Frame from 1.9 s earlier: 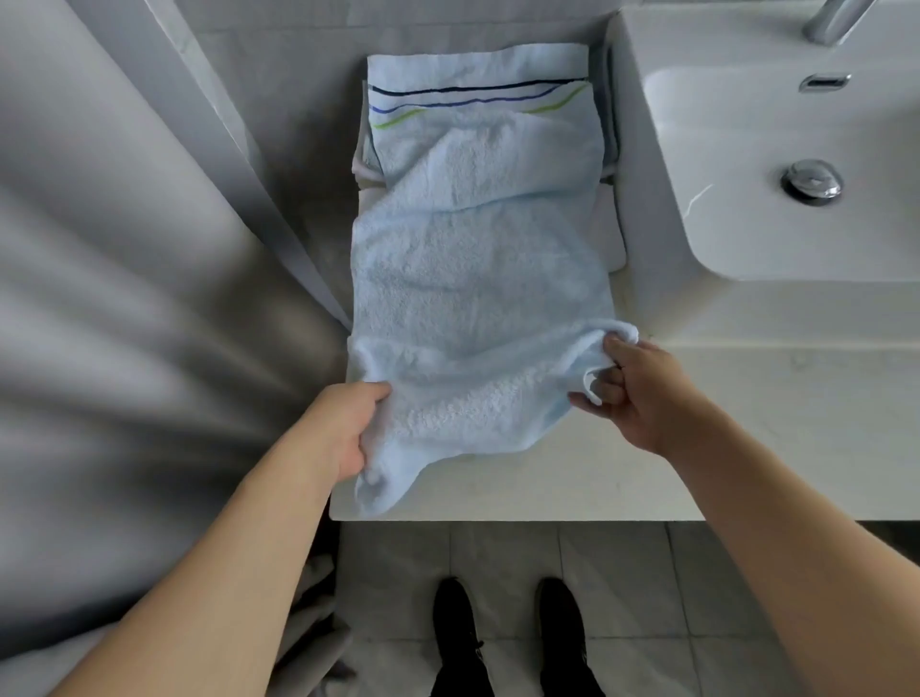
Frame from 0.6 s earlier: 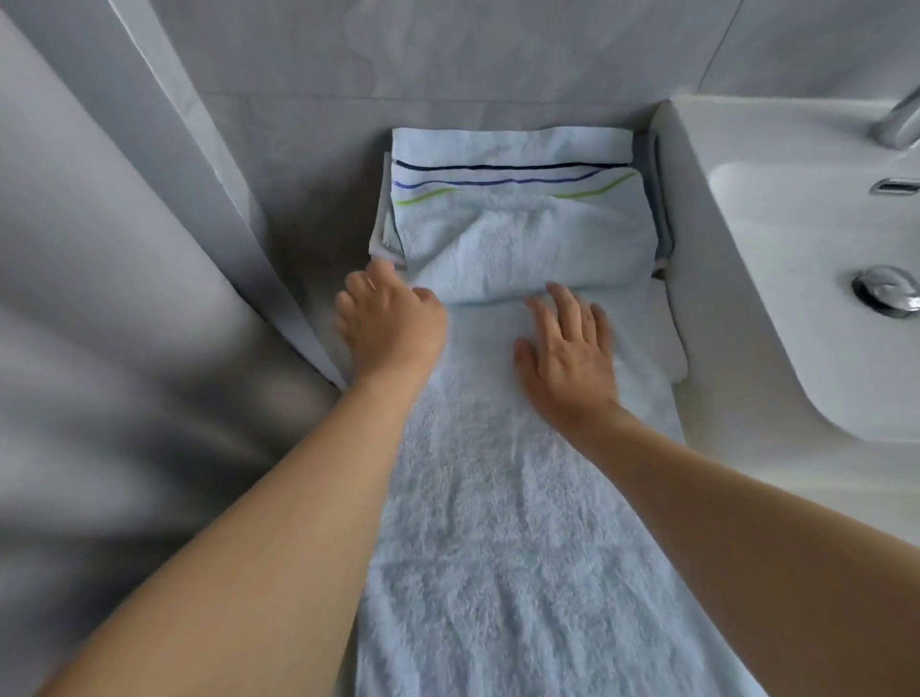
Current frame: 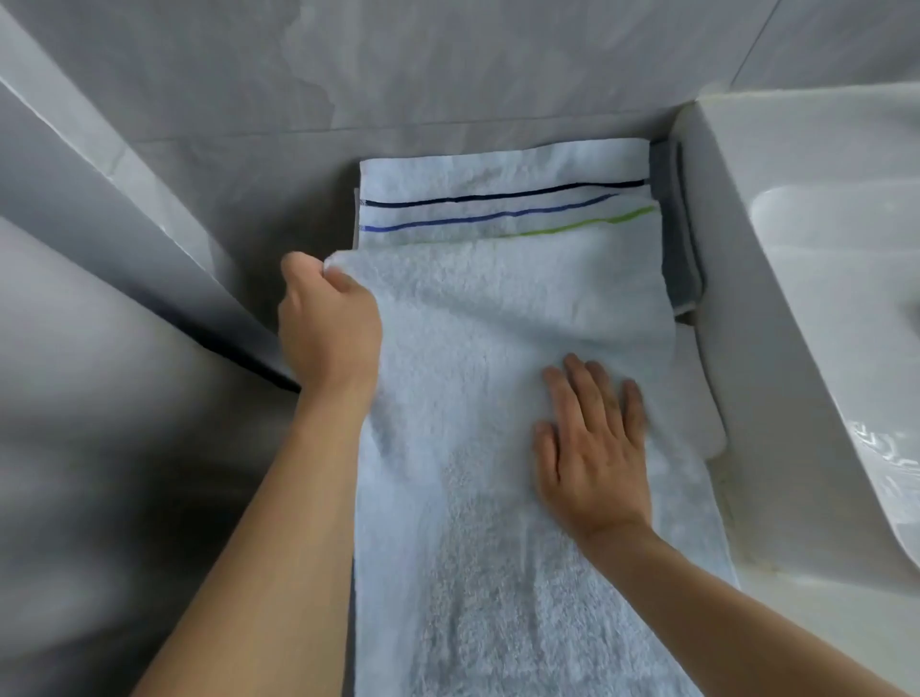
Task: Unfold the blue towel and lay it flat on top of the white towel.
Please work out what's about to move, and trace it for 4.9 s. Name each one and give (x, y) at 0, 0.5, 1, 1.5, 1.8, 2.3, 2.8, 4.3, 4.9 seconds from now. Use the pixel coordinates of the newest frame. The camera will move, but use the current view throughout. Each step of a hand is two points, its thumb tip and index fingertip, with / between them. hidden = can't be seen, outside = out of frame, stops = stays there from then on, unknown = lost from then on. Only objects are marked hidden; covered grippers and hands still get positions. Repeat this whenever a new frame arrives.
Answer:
light blue striped towel: (503, 446) (540, 415) (545, 405) (548, 407) (524, 428) (537, 465) (541, 457) (554, 479) (542, 512)
left hand: (322, 276)/(322, 278) (666, 238)/(631, 239) (666, 227)/(644, 218) (662, 239)/(651, 251) (512, 313)/(525, 286) (501, 397)/(494, 343) (505, 399)/(496, 343) (516, 413)/(512, 391) (482, 598)/(491, 579)
right hand: (550, 422)/(557, 373) (548, 423)/(556, 379) (552, 423)/(567, 395) (555, 422)/(565, 397) (560, 419)/(568, 396) (580, 405)/(602, 370) (661, 353)/(673, 343) (614, 519)/(601, 461) (626, 527)/(640, 557)

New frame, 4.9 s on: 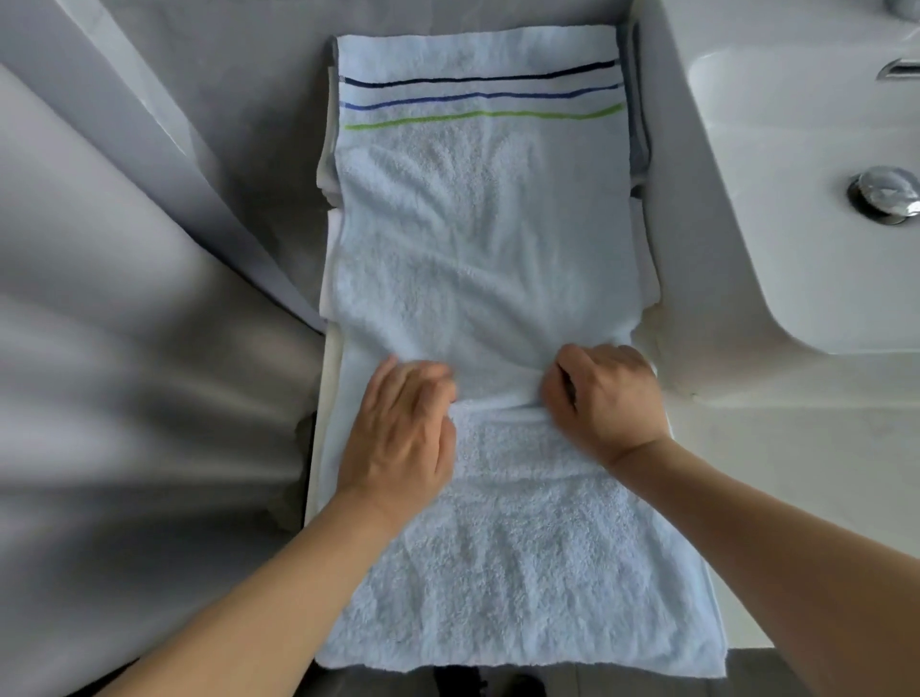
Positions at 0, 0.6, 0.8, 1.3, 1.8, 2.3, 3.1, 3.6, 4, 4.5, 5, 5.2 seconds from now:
light blue striped towel: (492, 345) (501, 356) (501, 360) (504, 378) (507, 393) (515, 397) (549, 347) (503, 228) (488, 178) (489, 177) (490, 184) (489, 190)
left hand: (436, 412)/(446, 401) (453, 417)/(459, 402) (454, 414)/(453, 395) (469, 498)/(452, 415) (366, 561)/(312, 519) (378, 632)/(364, 617) (282, 580)/(307, 500) (290, 211)/(305, 241) (287, 112)/(307, 137) (337, 69)/(341, 69) (372, 62)/(363, 50) (371, 65)/(366, 78)
right hand: (567, 360)/(576, 383) (588, 372)/(595, 391) (588, 461)/(585, 424) (607, 528)/(597, 451) (661, 573)/(701, 518) (663, 662)/(674, 648) (844, 523)/(815, 433) (735, 165)/(709, 208) (680, 13)/(656, 40) (639, 4)/(628, 25) (589, 46)/(600, 29) (590, 51)/(595, 43)

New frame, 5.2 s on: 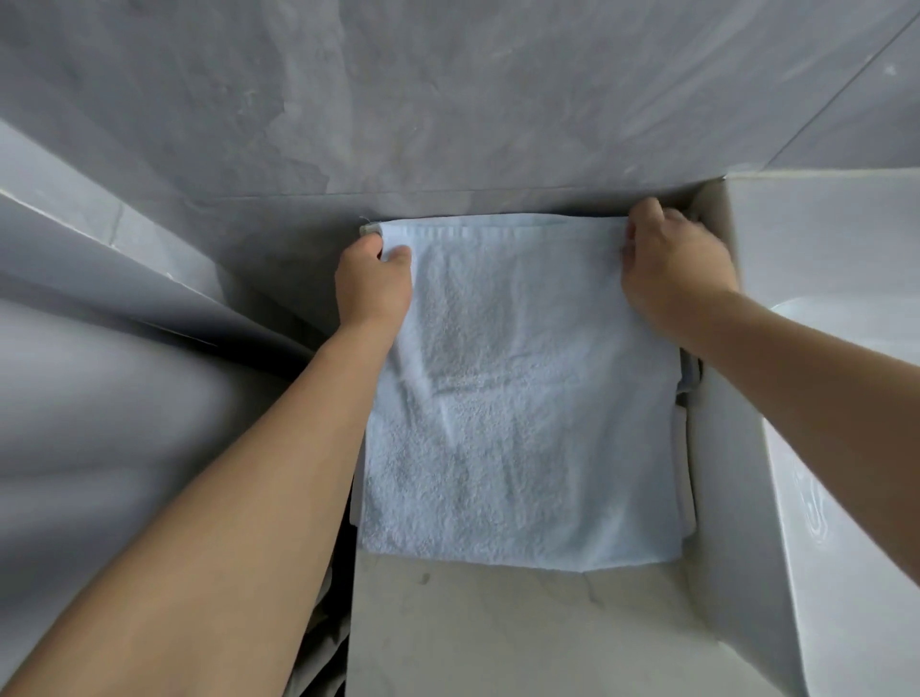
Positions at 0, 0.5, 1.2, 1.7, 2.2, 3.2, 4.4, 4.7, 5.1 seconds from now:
left hand: (399, 248)/(394, 266) (383, 242)/(393, 251) (470, 257)/(474, 237) (482, 215)/(471, 212) (475, 303)/(471, 258) (474, 365)/(460, 310) (507, 483)/(494, 412) stops
right hand: (641, 240)/(647, 226) (642, 240)/(637, 224) (599, 303)/(613, 257) (606, 298)/(604, 239) (542, 297)/(550, 253) (569, 377)/(581, 321) (575, 376)/(582, 321) (576, 379)/(586, 324) (588, 492)/(595, 435)

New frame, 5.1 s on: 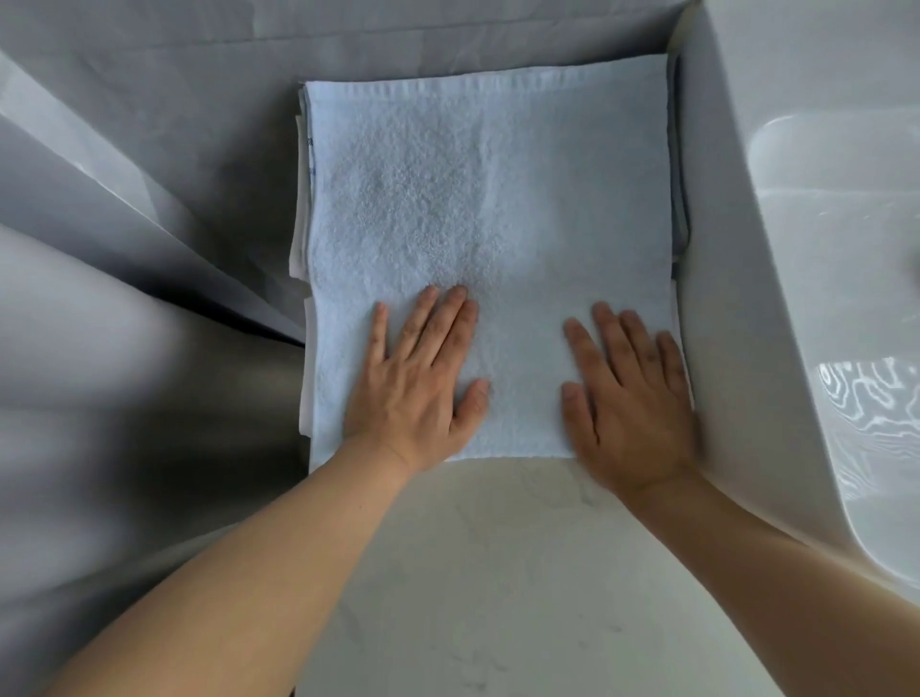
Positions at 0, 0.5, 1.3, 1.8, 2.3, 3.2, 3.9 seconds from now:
light blue striped towel: (493, 266) (489, 272) (493, 272) (494, 271) (496, 241) (494, 239) (496, 165)
left hand: (479, 379)/(463, 307) (463, 369)/(445, 294) (454, 462)/(461, 374) (442, 418)/(448, 399) (442, 318)/(405, 349) (438, 317)/(407, 326) (342, 45)/(335, 46)
right hand: (574, 379)/(579, 321) (576, 376)/(579, 319) (576, 379)/(582, 320) (574, 381)/(580, 321) (565, 402)/(565, 349) (580, 390)/(566, 353) (645, 80)/(644, 49)

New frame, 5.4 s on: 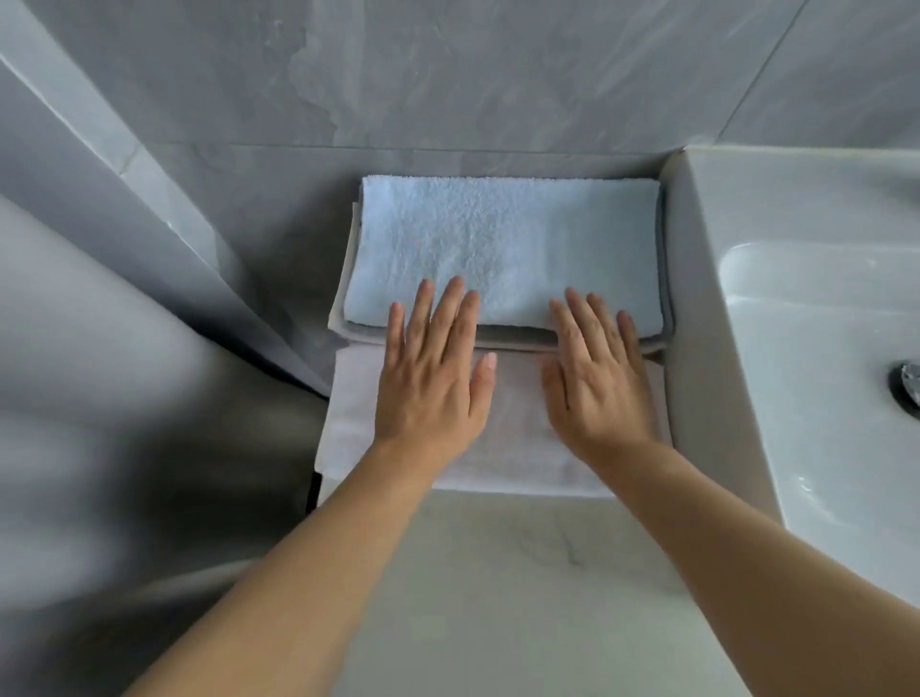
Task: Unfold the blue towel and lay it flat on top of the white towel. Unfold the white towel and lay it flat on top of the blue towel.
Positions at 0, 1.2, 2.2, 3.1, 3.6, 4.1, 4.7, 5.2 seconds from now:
left hand: (486, 353)/(467, 297) (524, 583)/(516, 509) outside outside outside outside outside outside
right hand: (554, 353)/(562, 303) (605, 598)/(594, 532) outside outside outside outside outside outside

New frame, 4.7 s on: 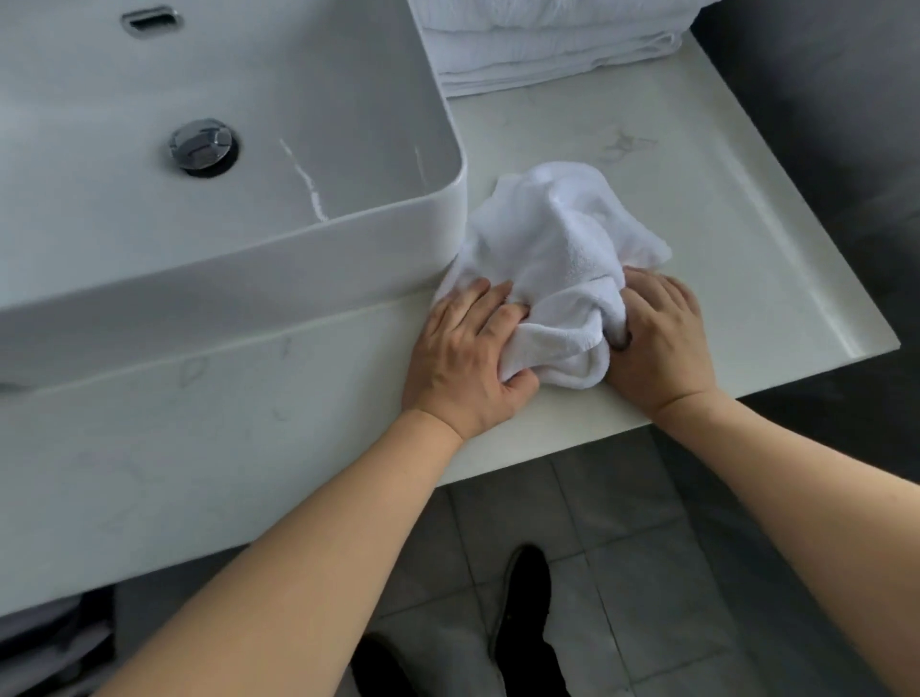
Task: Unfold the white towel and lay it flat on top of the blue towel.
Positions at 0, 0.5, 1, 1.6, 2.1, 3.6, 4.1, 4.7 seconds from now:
crumpled white towel: (558, 273) (138, 459) outside outside outside outside outside outside
left hand: (523, 366)/(513, 315) (192, 507)/(205, 454) outside outside outside outside outside outside
right hand: (590, 320)/(605, 308) (291, 466)/(302, 444) outside outside outside outside outside outside

